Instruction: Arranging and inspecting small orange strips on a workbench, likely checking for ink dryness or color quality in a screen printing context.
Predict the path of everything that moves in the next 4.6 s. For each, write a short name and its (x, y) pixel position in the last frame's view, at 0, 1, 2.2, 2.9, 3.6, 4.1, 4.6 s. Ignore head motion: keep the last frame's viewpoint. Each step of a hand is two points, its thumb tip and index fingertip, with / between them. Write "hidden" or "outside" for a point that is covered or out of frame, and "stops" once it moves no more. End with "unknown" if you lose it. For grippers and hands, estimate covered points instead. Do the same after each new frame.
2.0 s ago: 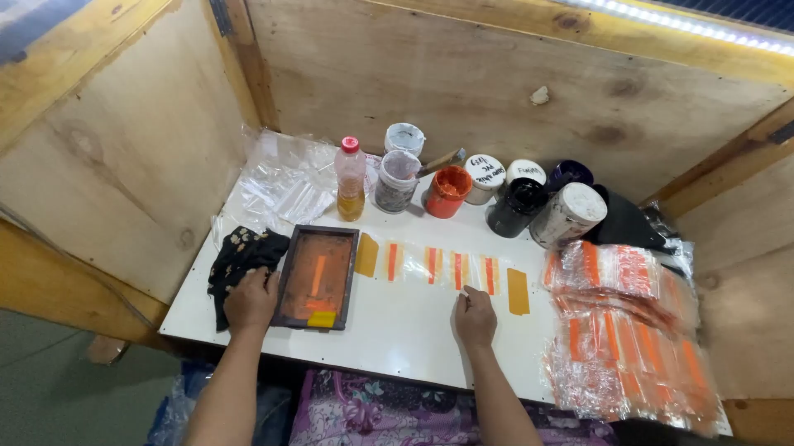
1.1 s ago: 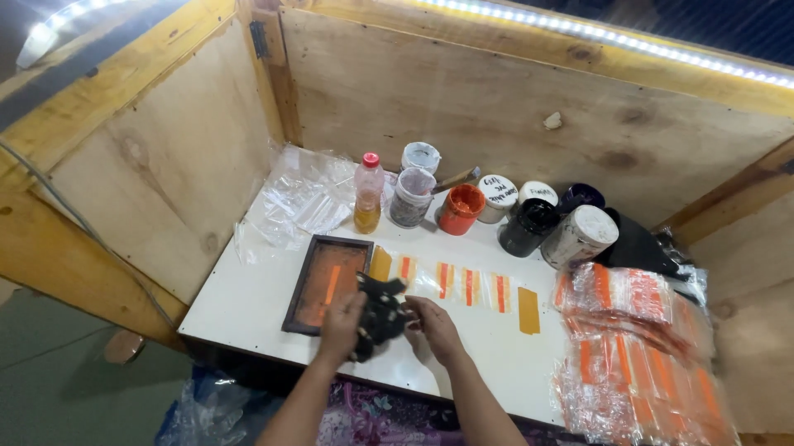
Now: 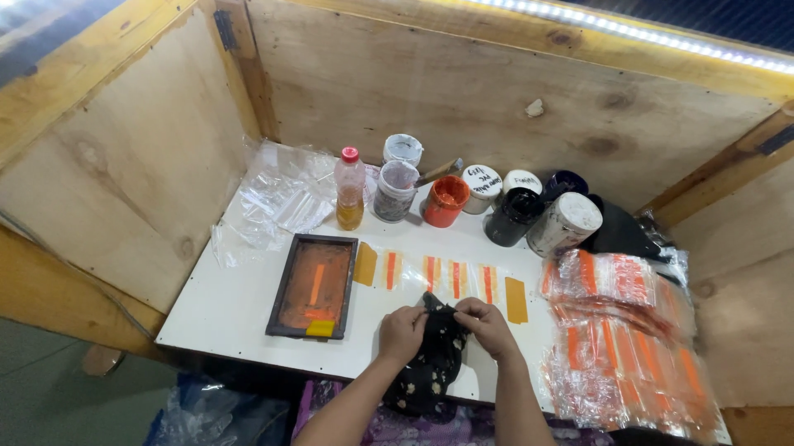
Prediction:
left hand: (424, 315)/(425, 313) (393, 304)/(400, 288) (421, 314)/(425, 310) (421, 288)/(424, 286) (421, 294)/(424, 294) (412, 307)/(401, 285) (416, 307)/(402, 285)
right hand: (453, 315)/(454, 319) (402, 292)/(401, 286) (450, 270)/(428, 282) (425, 279)/(424, 285) (424, 284)/(424, 291) (414, 290)/(397, 281) (411, 291)/(396, 278)

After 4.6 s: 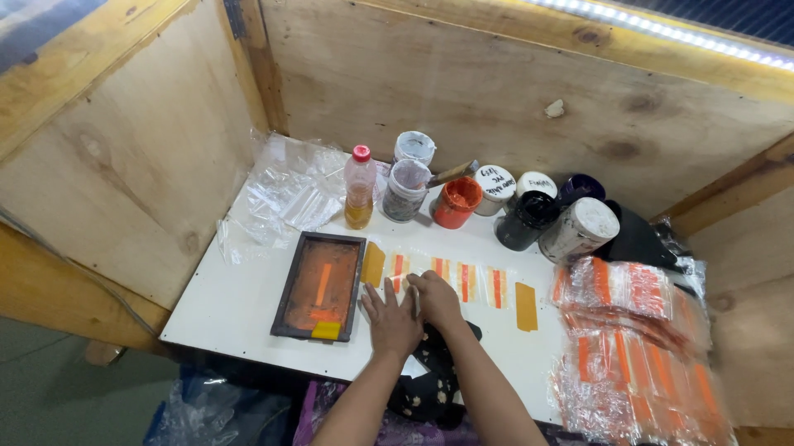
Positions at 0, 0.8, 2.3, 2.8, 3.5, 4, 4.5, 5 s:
black floral cloth: (431, 372) (430, 374) (437, 381) (454, 382) (454, 371) (448, 375) (444, 377) (441, 375)
left hand: (425, 312)/(411, 288) (417, 321)/(410, 296) (401, 330)/(400, 330) (428, 324)/(431, 305) (441, 319)/(445, 317) (421, 316)/(413, 288) stops
right hand: (419, 294)/(404, 280) (406, 292)/(394, 291) (440, 318)/(429, 295) (446, 320)/(439, 305) (446, 304)/(451, 304) (424, 295)/(414, 277) (412, 302)/(403, 293) (416, 298)/(405, 277)

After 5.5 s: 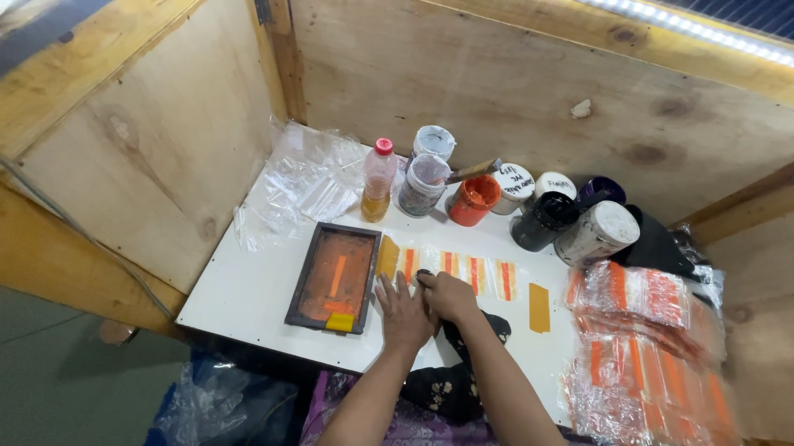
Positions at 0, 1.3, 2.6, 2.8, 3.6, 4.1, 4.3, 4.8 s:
black floral cloth: (454, 372) (450, 360) (448, 361) (447, 364) (446, 367) (441, 366) (438, 366) (441, 355)
right hand: (428, 290)/(415, 278) (433, 291)/(414, 276) (432, 267)/(422, 248) (412, 298)/(399, 273) (422, 287)/(408, 276) (403, 294)/(394, 278) (406, 280)/(394, 269) (423, 249)/(417, 231)

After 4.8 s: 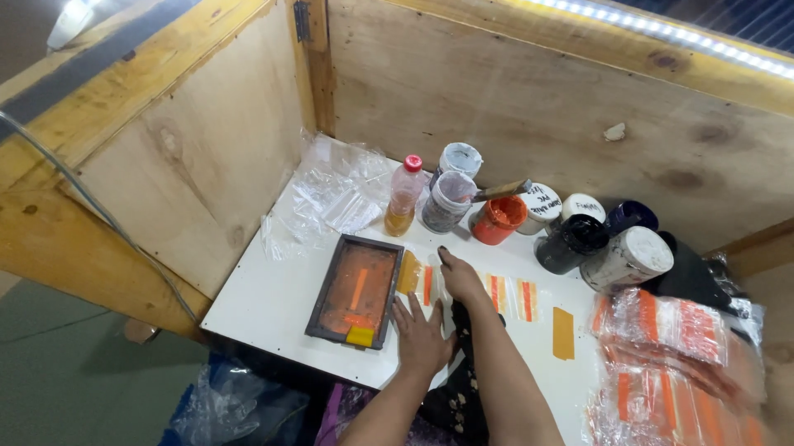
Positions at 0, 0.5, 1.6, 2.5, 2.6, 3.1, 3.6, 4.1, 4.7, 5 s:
black floral cloth: (460, 377) (486, 381) (491, 377) (493, 394) (493, 394) (493, 395) (493, 389) stops
left hand: (457, 332)/(439, 299) (486, 351)/(471, 313) (493, 345)/(472, 304) (513, 363)/(487, 323) (510, 364)/(486, 323) (509, 365)/(485, 321) (499, 361)/(482, 321) stops
right hand: (445, 266)/(440, 247) (528, 332)/(514, 316) (544, 335)/(541, 309) (498, 335)/(478, 323) (497, 336)/(476, 323) (493, 322)/(476, 310) (507, 317)/(487, 277) (495, 329)/(478, 307) (509, 319)/(485, 298) (501, 314)/(482, 286)

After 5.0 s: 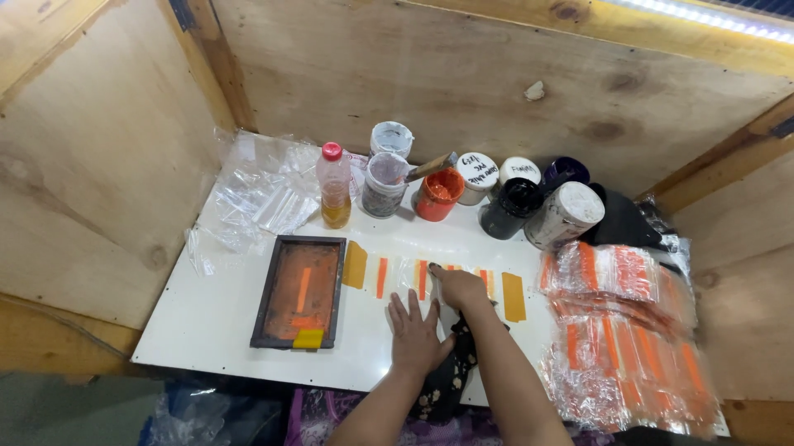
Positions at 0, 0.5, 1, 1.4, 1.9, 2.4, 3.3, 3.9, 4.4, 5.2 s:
black floral cloth: (457, 362) (451, 369) (449, 363) (461, 358) (480, 377) (479, 375) (478, 366) stops
left hand: (456, 335)/(435, 297) (455, 331)/(431, 297) (446, 336)/(434, 297) (456, 335)/(435, 293) (486, 338)/(463, 301) (485, 340)/(463, 304) (479, 342)/(463, 302) stops
right hand: (450, 291)/(431, 265) (434, 322)/(412, 290) (430, 268)/(416, 252) (476, 298)/(477, 275) (479, 312)/(464, 299) (474, 315)/(453, 305) (485, 284)/(462, 262) (465, 307)/(457, 304) stops

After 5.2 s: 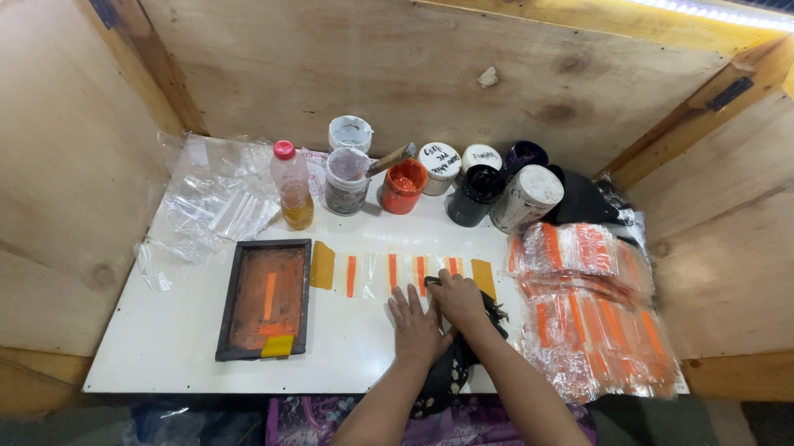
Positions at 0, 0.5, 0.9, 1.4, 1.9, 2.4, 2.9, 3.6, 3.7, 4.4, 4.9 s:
black floral cloth: (458, 352) (454, 347) (450, 345) (446, 353) (443, 364) (442, 367) (440, 363) (438, 347) (437, 344) (423, 358) (421, 358)
left hand: (455, 335)/(436, 294) (454, 329)/(436, 290) (451, 331)/(435, 294) (423, 310)/(421, 293) (406, 329)/(412, 308) (422, 335)/(397, 349) (421, 331)/(423, 331) (387, 289)/(393, 288) (370, 283)/(378, 285) (402, 308)/(417, 299) (399, 304)/(414, 297)
right hand: (439, 293)/(433, 291) (440, 284)/(438, 277) (442, 263)/(433, 255) (452, 301)/(447, 296) (407, 330)/(402, 331) (425, 335)/(425, 339) (423, 329)/(427, 334) (404, 321)/(402, 323) (400, 323)/(405, 325) (430, 321)/(416, 301) (432, 323)/(414, 298)

